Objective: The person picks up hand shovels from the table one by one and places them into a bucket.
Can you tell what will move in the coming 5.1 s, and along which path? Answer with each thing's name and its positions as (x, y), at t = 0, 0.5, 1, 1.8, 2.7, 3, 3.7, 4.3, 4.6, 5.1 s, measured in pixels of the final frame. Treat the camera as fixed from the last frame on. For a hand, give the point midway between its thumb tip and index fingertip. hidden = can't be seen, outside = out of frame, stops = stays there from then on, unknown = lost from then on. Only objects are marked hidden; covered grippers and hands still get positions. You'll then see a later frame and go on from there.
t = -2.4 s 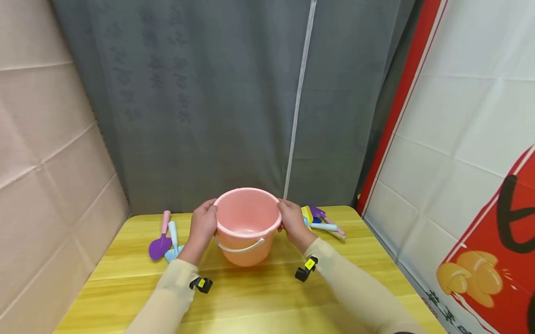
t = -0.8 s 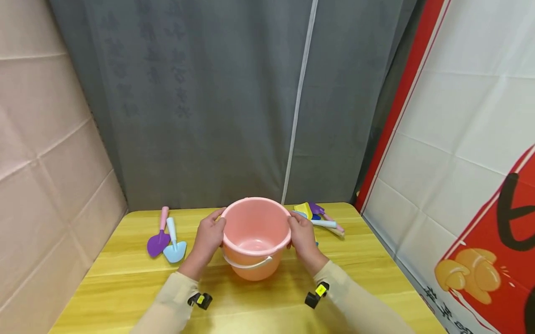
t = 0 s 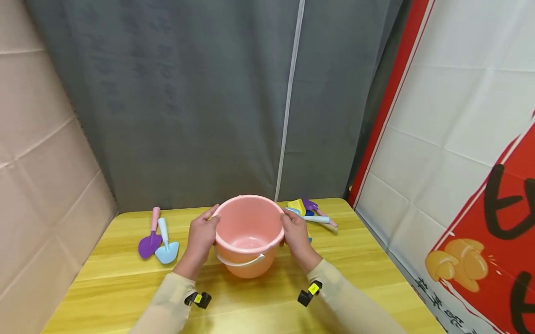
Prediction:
right hand: (280, 211) (278, 213) (283, 217) (310, 216) stops

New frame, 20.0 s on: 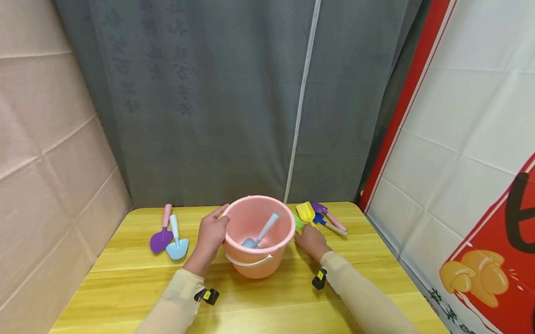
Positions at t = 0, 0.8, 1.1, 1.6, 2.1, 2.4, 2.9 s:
green shovel with yellow handle: (299, 226) (300, 225) (299, 221) (301, 214) (302, 206) (302, 201) hidden
right hand: (300, 237) (302, 237) (302, 234) (306, 227) (308, 218) (310, 214) unknown

